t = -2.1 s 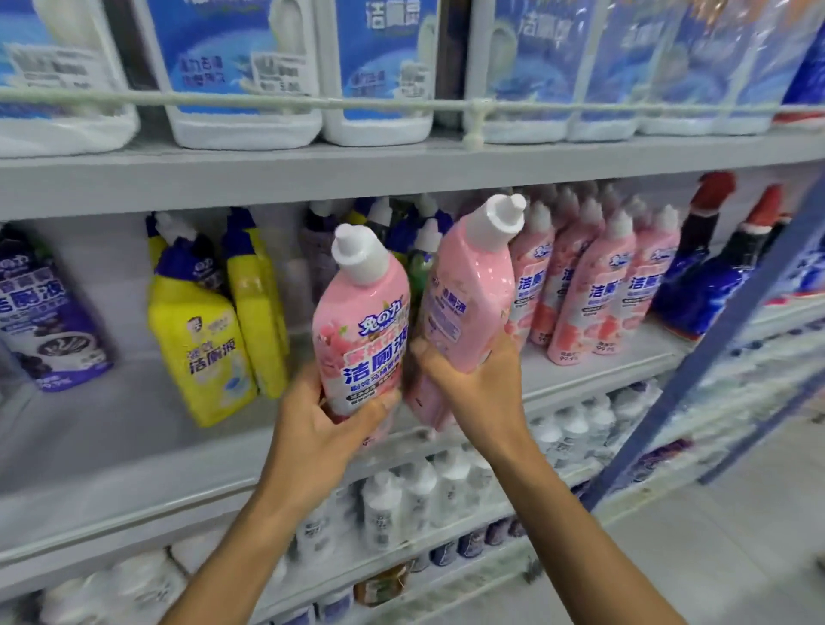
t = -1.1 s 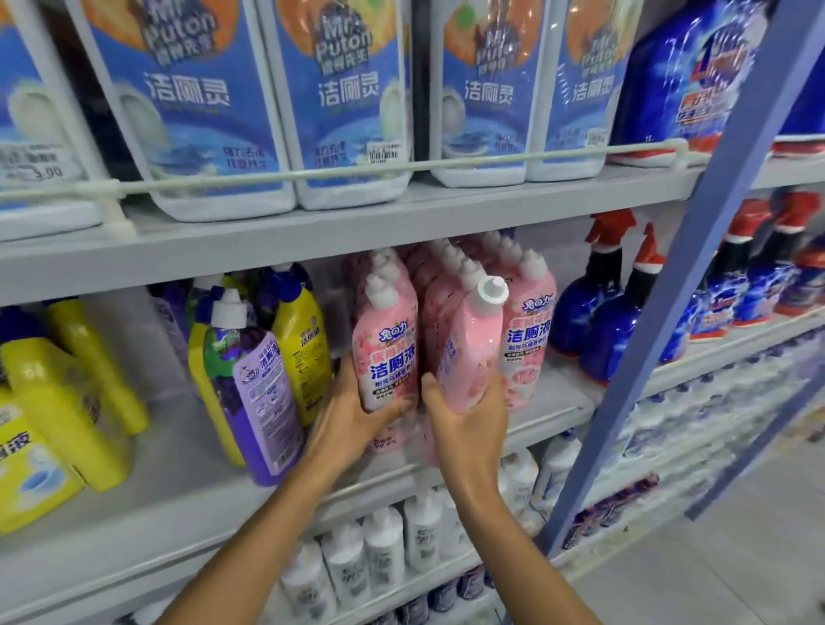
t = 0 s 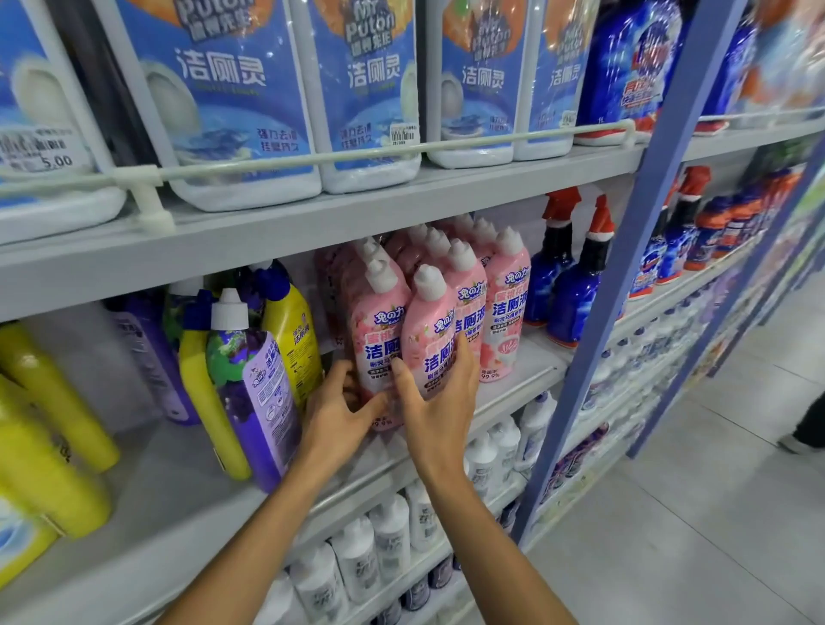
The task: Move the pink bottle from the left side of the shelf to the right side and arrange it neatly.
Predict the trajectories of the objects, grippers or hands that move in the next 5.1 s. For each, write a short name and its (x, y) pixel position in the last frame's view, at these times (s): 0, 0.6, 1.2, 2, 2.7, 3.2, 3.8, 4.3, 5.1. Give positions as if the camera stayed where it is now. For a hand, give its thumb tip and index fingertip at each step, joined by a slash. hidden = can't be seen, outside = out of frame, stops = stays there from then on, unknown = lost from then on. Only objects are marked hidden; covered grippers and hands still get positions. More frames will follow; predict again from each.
pink toilet cleaner bottle: (379, 341) (383, 339) (391, 336) (421, 311) stops
left hand: (390, 396)/(370, 376) (393, 392)/(374, 374) (386, 339)/(367, 315) (396, 320)/(387, 296) (357, 297)/(366, 285) (359, 285)/(367, 285) (352, 273)/(360, 268) (361, 295)/(366, 290) (466, 357)/(413, 319)
right hand: (398, 361)/(462, 332) (399, 360)/(460, 331) (417, 357)/(465, 323) (509, 265)/(512, 252) (495, 231)/(495, 245) (493, 217)/(489, 228) (473, 215)/(477, 237) (522, 237)/(515, 236) (533, 250)/(517, 252)

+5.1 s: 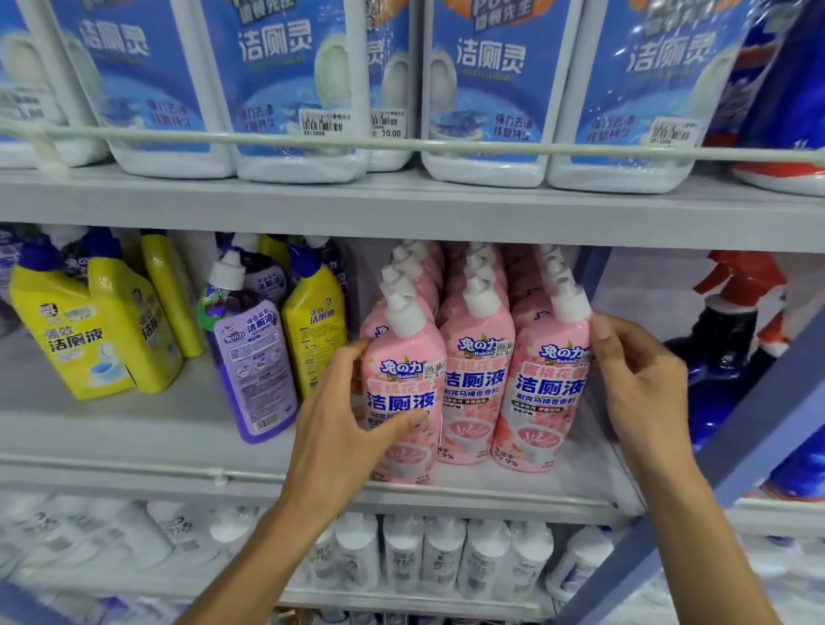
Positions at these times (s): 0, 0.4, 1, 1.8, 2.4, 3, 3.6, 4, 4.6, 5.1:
left hand: (427, 418)/(381, 346) (407, 418)/(369, 343) (409, 417)/(368, 346) (439, 441)/(403, 383) (429, 443)/(398, 384) (406, 412)/(383, 342) (424, 410)/(394, 342) (368, 344)/(382, 330) (371, 338)/(376, 312) (364, 310)/(375, 296)
right hand: (606, 327)/(587, 321) (598, 330)/(583, 321) (583, 346)/(584, 321) (551, 370)/(572, 338) (549, 375)/(572, 344) (468, 361)/(504, 291) (469, 348)/(505, 287) (584, 341)/(591, 319) (585, 343)/(591, 323) (592, 295)/(582, 289)

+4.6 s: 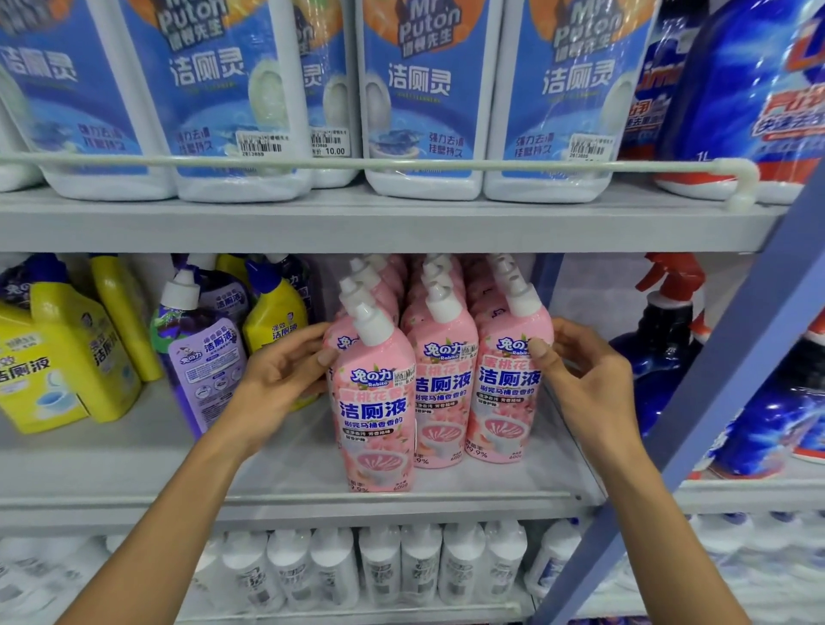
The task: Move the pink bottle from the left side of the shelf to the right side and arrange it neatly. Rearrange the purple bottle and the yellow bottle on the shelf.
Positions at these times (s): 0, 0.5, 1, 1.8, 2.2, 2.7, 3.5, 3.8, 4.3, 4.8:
left hand: (332, 350)/(337, 324) (325, 322)/(337, 308) (330, 302)/(340, 302) (354, 287)/(359, 289) (359, 250)/(362, 257) (367, 242)/(368, 248) (362, 254)/(364, 253) (356, 255)/(367, 259) (274, 334)/(289, 340) (54, 455)/(58, 440)
right hand: (537, 343)/(543, 324) (544, 297)/(534, 292) (537, 283)/(531, 288) (508, 280)/(510, 295) (523, 246)/(525, 267) (502, 252)/(504, 254) (507, 260)/(509, 266) (539, 244)/(522, 266) (594, 319)/(558, 325) (397, 442)/(387, 420)

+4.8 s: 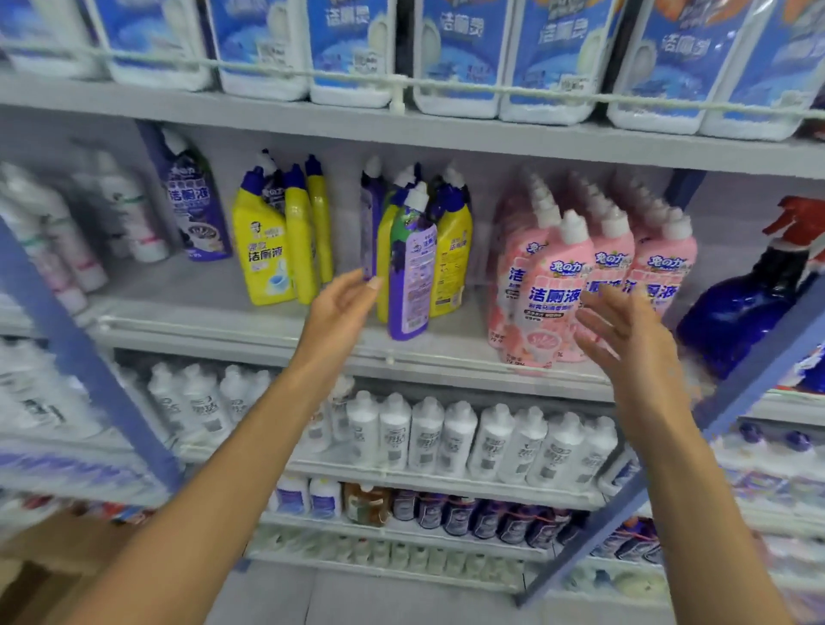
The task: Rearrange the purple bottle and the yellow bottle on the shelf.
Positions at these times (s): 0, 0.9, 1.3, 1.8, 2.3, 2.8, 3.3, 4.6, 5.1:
purple toilet cleaner bottle: (411, 267) (409, 260) (381, 264) (317, 260) (312, 257) (306, 254) (308, 256) (416, 260) (438, 265)
purple toilet cleaner bottle: (193, 197) (193, 197) (193, 197) (193, 197) (188, 202) (195, 210) (185, 253) (398, 267) (428, 268)
left hand: (379, 286)/(379, 277) (267, 241)/(233, 233) (273, 255)/(256, 250) (270, 259)/(258, 253) (180, 170)/(159, 174) (200, 199)/(184, 189) (176, 234)/(176, 223) (402, 263)/(390, 262) (430, 264)/(422, 258)
right hand: (632, 284)/(598, 286) (381, 249)/(430, 224) (374, 259)/(386, 237) (309, 254)/(328, 236) (308, 252)/(328, 235) (304, 252)/(326, 236) (309, 255)/(329, 237) (418, 251)/(449, 237) (441, 261)/(468, 249)

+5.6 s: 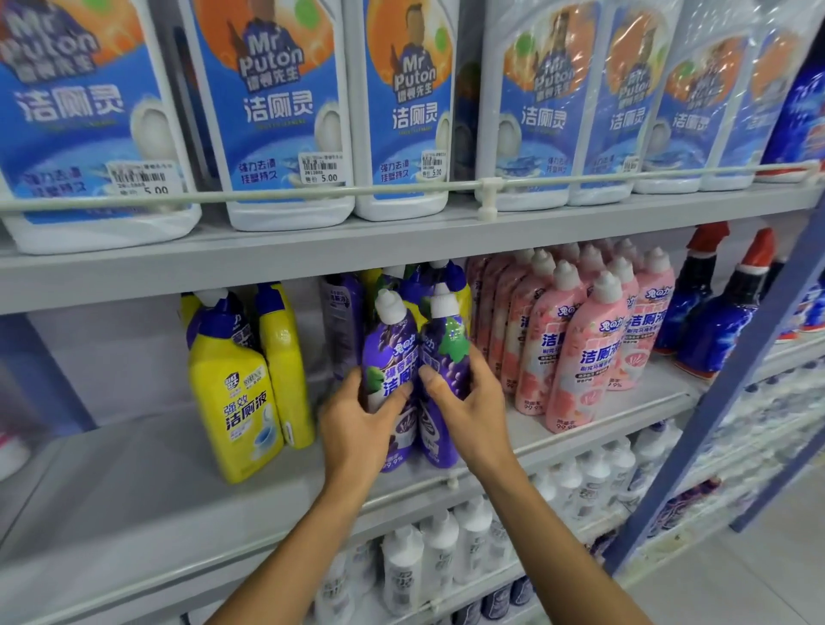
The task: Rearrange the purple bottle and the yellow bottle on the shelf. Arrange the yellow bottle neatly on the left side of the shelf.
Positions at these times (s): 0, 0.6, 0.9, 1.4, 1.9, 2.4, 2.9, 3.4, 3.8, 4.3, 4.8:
purple toilet cleaner bottle: (443, 374) (363, 367) (348, 357) (349, 360) (345, 355) stops
purple toilet cleaner bottle: (391, 378) (316, 366) (301, 360) stops
yellow bottle with blue cap: (414, 309) (414, 309) (414, 309) (414, 309) (414, 309) (419, 346) (415, 350) (409, 368) (160, 446) (6, 450) (43, 398)
yellow bottle with blue cap: (460, 294) (460, 294) (460, 294) (460, 294) (460, 294) (496, 331) (488, 332) (487, 346) (269, 403) (86, 443) (90, 387)
left hand: (407, 383)/(384, 371) (332, 371)/(308, 371) (321, 359)/(294, 367) (316, 367)/(302, 375) (349, 352)/(370, 364) (439, 330)/(377, 319) (432, 354)/(401, 355) (427, 376)/(399, 363) (189, 452)/(158, 435) (40, 455)/(1, 457) (52, 415)/(66, 425)
right hand: (428, 369)/(444, 341) (343, 364)/(366, 339) (323, 355)/(346, 331) (348, 359)/(353, 341) (510, 287)/(490, 282) (471, 298)/(462, 294) (473, 319)/(463, 337) (476, 333)/(464, 339) (269, 381)/(279, 376) (92, 430)/(130, 430) (103, 409)/(114, 390)

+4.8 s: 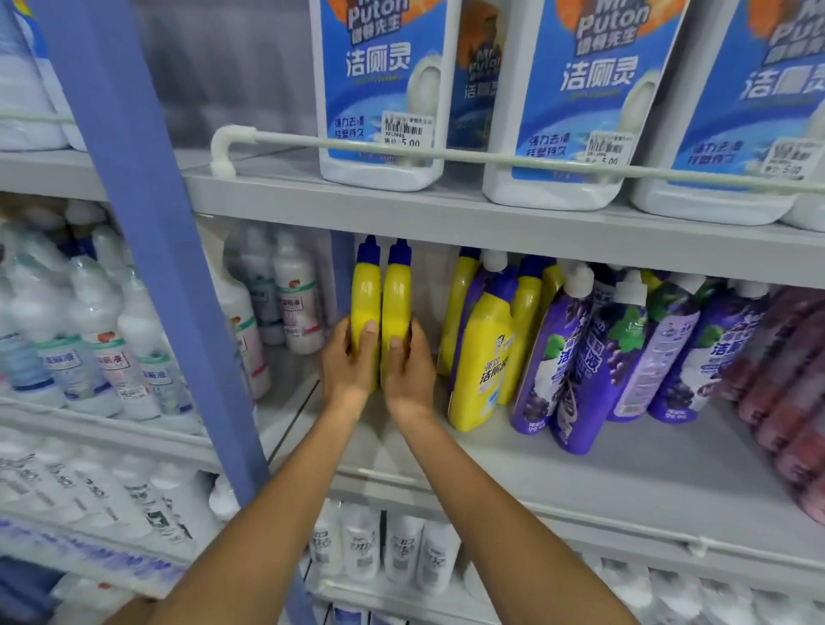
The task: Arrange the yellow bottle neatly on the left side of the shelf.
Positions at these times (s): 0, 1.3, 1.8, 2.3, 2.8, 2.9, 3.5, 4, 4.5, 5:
purple toilet cleaner bottle: (603, 365) (603, 365) (610, 367) (709, 392) (740, 387) (737, 388) (728, 371) stops
purple toilet cleaner bottle: (553, 350) (553, 350) (553, 350) (553, 350) (553, 350) (553, 350) (552, 350) (672, 422) (762, 412) (765, 408)
yellow bottle with blue cap: (483, 354) (483, 354) (500, 352) (491, 361) (473, 363) (468, 361) (440, 359) stops
left hand: (370, 324)/(370, 334) (342, 329)/(369, 332) (510, 342)/(487, 342) (487, 356)/(474, 355) (469, 354)/(459, 349) (463, 353)/(454, 349) (442, 356)/(433, 346) stops
right hand: (397, 332)/(400, 319) (646, 365)/(586, 347) (575, 361)/(592, 359) (667, 396)/(679, 388) (700, 371)/(704, 371) (731, 368)/(751, 364) (520, 356)/(552, 341) (632, 436)/(659, 444) (716, 426)/(761, 418) (717, 409)/(787, 407)

